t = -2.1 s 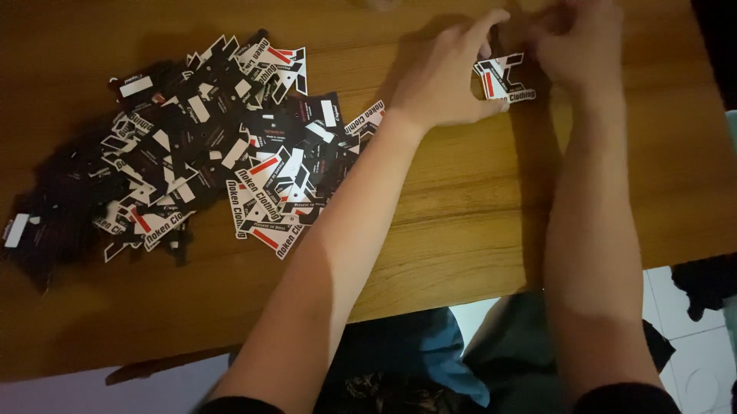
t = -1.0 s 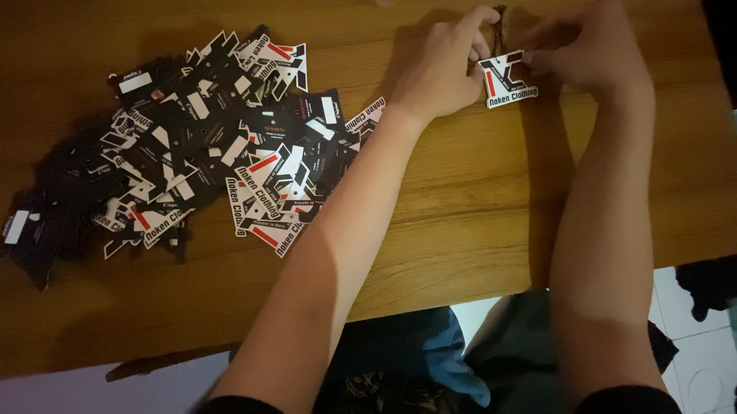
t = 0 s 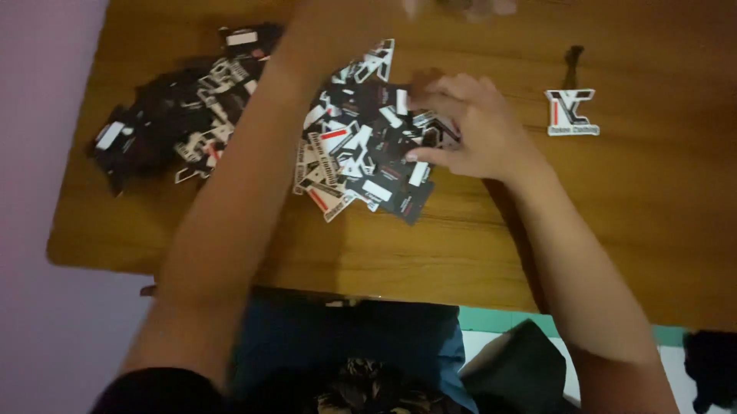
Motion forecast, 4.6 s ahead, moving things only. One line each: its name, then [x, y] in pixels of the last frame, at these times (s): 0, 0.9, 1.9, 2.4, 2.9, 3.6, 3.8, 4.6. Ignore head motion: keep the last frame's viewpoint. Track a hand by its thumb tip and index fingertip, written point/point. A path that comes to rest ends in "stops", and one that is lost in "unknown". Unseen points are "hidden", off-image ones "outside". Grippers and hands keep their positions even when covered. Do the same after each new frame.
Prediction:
white K-shaped clothing tag: hidden [382, 102] [373, 89] [376, 96] [379, 99] [378, 98] [377, 99] [391, 114]
clear plastic bag of strings: [472, 7] [472, 7] outside outside [454, 1] [469, 4] [466, 2] [470, 16]
right hand: [410, 158]/[408, 110] [408, 104]/[403, 95] [485, 28]/[470, 7] [465, 13]/outside [489, 45]/[465, 5] [481, 8]/[473, 13] outside/[505, 19] [413, 109]/[412, 106]

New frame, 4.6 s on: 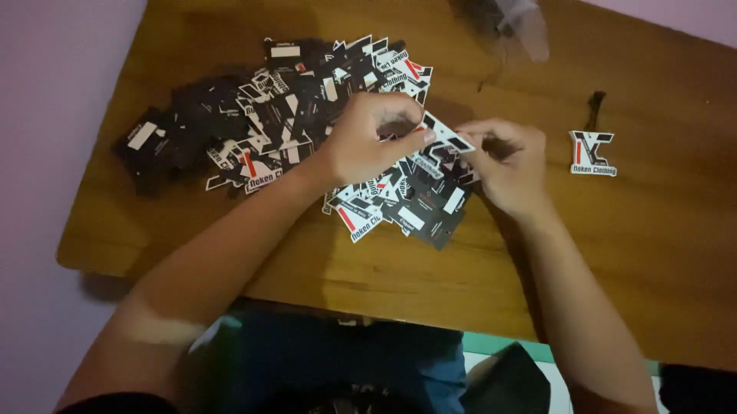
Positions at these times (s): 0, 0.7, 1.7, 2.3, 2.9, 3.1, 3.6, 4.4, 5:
white K-shaped clothing tag: [438, 140] [415, 106] [424, 136] [413, 132] [402, 130] [402, 123] [414, 118] [407, 113] [431, 144]
thin black tag string: [479, 143] [543, 120] hidden [478, 139] [533, 121] [527, 123] [478, 113] [535, 117] hidden
left hand: [431, 130]/[422, 141] [410, 98]/[400, 100] [425, 129]/[417, 131] [415, 117]/[386, 124] [400, 111]/[375, 118] [405, 111]/[373, 121] [411, 113]/[398, 117] [406, 103]/[389, 110] [431, 135]/[428, 132]
right hand: [456, 137]/[456, 134] [514, 111]/[520, 114] [435, 141]/[433, 114] [451, 131]/[450, 130] [504, 111]/[502, 111] [500, 115]/[496, 111] [507, 116]/[504, 106] [516, 114]/[513, 111] [429, 146]/[430, 124]

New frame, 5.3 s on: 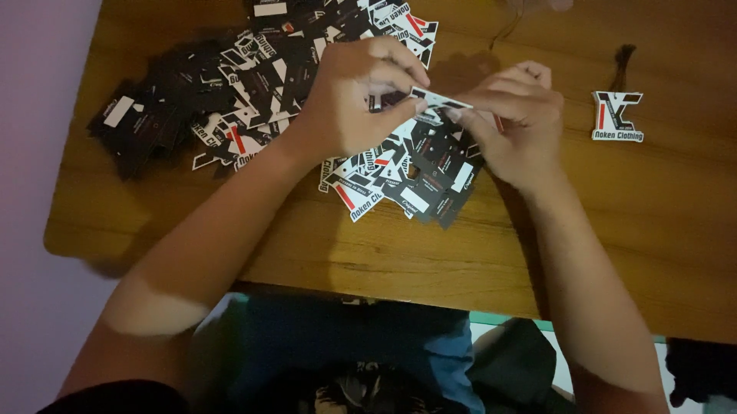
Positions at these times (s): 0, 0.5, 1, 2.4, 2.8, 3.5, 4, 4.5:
white K-shaped clothing tag: [433, 108] [413, 79] [419, 71] [411, 76] [441, 110] [431, 106] [419, 93] [445, 109]
thin black tag string: hidden hidden hidden hidden hidden hidden [507, 95] [484, 109]
left hand: [430, 101]/[424, 96] [406, 69]/[384, 83] [410, 68]/[396, 78] [410, 67]/[407, 52] [434, 101]/[439, 82] [433, 97]/[441, 69] [427, 81]/[440, 57] [444, 104]/[438, 97]
right hand: [443, 109]/[448, 106] [504, 77]/[509, 70] [530, 70]/[530, 70] [538, 65]/[536, 65] [465, 101]/[457, 75] [471, 89]/[473, 84] [470, 84]/[471, 90] [452, 103]/[456, 99]

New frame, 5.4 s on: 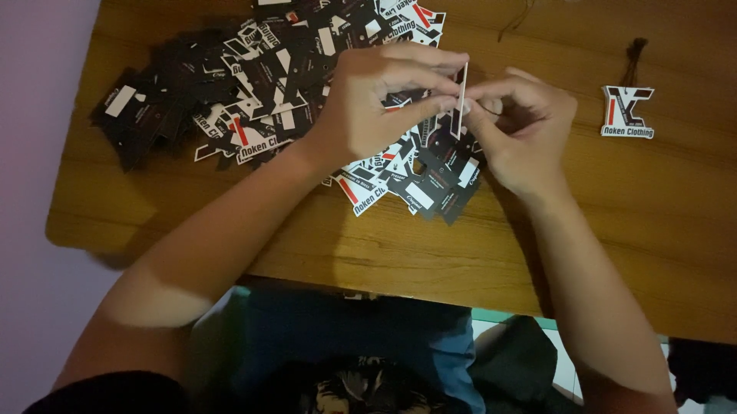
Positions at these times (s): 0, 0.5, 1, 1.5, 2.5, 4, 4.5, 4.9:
white K-shaped clothing tag: [459, 101] [455, 103] [424, 70] [389, 49] [394, 48] [435, 62] [456, 67] [471, 122]
thin black tag string: [488, 110] [486, 110] [477, 79] [490, 42] [502, 37] [476, 47] [493, 62] [472, 80]
left hand: [456, 101]/[462, 89] [452, 96]/[449, 96] [416, 54]/[419, 61] [389, 16]/[389, 31] [385, 19]/[387, 30] outside/[380, 2] [399, 18]/[400, 30] [460, 80]/[458, 75]
right hand: [458, 95]/[464, 98] [449, 98]/[458, 98] [490, 78]/[497, 81] [544, 47]/[549, 56] [573, 48]/[578, 65] [511, 65]/[515, 69] [517, 62]/[522, 67] [478, 84]/[485, 71]

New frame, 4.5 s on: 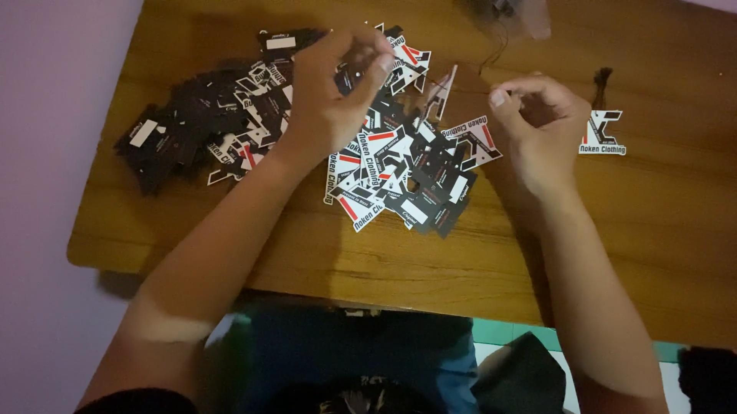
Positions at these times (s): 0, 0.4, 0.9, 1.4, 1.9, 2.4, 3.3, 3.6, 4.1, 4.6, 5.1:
white K-shaped clothing tag: [439, 95] [454, 141] [460, 146] [433, 132] [437, 140] [449, 153] [611, 135] [612, 131] [608, 125] stops
thin black tag string: [470, 91] [453, 105] [459, 110] [477, 108] [490, 106] [489, 109] [653, 95] [645, 88] hidden hidden hidden
left hand: [387, 58]/[389, 66] [442, 106]/[439, 101] [457, 111]/[454, 97] [453, 133]/[447, 126] [437, 142]/[425, 153] [471, 184]/[417, 171] [615, 152]/[626, 111] [614, 146]/[619, 126] [604, 167]/[610, 83] [597, 155]/[607, 79] [599, 143]/[615, 86]
right hand: [492, 90]/[496, 94] [458, 109]/[464, 98] [458, 112]/[464, 98] [487, 91]/[492, 75] [507, 77]/[517, 68] [495, 89]/[501, 79] [681, 58]/[677, 65] [676, 55]/[676, 53] [646, 58]/[637, 74] [645, 63]/[641, 87] [645, 69]/[646, 91]

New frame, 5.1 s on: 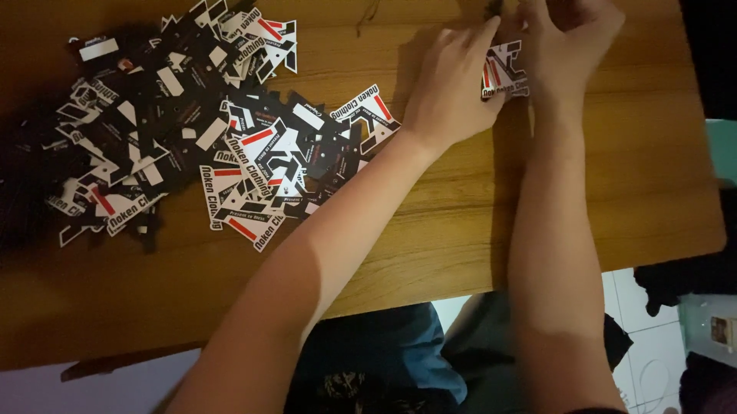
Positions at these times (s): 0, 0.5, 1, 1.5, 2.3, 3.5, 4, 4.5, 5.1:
white K-shaped clothing tag: [503, 69] [502, 70] [504, 72] [502, 75] [492, 79] [502, 76] stops
left hand: [499, 90]/[499, 23] [499, 92]/[496, 28] [493, 94]/[495, 34] [494, 99]/[495, 30] [486, 96]/[493, 24] [470, 93]/[483, 29] [472, 92]/[482, 38] [499, 99]/[489, 35] [497, 99]/[492, 27]
right hand: outside/[531, 22] outside/[522, 30] outside/[526, 26] [530, 1]/[530, 29] outside/[522, 25] [519, 60]/[516, 46] [505, 68]/[517, 58] [509, 67]/[519, 63] [518, 59]/[523, 66]

